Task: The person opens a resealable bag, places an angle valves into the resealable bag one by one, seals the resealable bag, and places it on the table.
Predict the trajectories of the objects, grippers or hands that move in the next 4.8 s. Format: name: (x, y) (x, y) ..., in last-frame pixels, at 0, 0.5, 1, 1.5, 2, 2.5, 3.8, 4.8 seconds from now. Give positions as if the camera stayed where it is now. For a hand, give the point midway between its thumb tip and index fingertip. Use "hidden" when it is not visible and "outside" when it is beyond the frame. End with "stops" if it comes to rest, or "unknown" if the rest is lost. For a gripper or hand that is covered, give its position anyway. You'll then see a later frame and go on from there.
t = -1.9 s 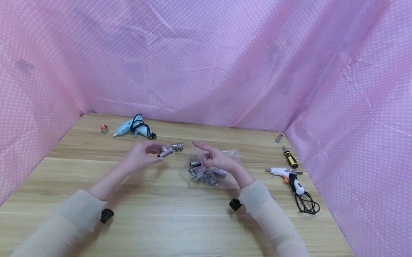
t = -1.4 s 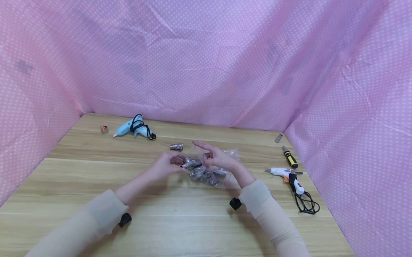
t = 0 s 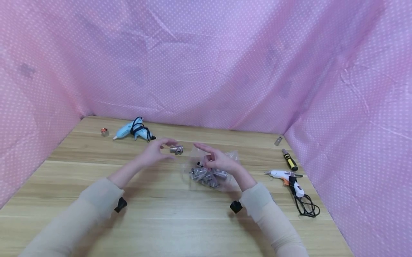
left hand: (174, 151) (171, 148) (172, 149) (171, 150) (168, 146) (174, 154) (190, 161) (195, 148)
right hand: (198, 156) (197, 156) (197, 155) (198, 155) (198, 155) (198, 155) (197, 156) (201, 164)

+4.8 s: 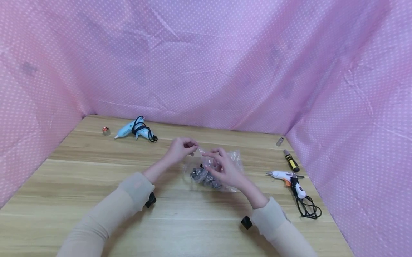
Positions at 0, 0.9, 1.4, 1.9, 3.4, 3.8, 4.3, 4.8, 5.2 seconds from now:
clear resealable bag: (212, 171) (213, 168) (212, 155) (204, 159) (206, 159) stops
left hand: (196, 148) (193, 146) (190, 128) (183, 124) (191, 134) (193, 136) stops
right hand: (202, 164) (199, 184) (230, 154) (234, 135) (206, 132) (196, 134) (196, 137) (204, 139) (209, 140)

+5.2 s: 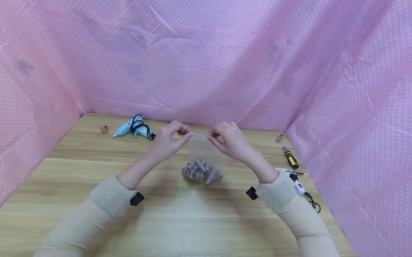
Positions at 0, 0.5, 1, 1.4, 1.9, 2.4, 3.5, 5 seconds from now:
clear resealable bag: (205, 158) (205, 159) (205, 157) (202, 156) (202, 156) (202, 156) (208, 149) (197, 156)
left hand: (188, 135) (196, 136) (189, 135) (183, 134) (182, 133) (181, 133) (192, 164) (175, 166)
right hand: (207, 138) (206, 138) (215, 137) (224, 136) (231, 136) (233, 135) (236, 123) (214, 129)

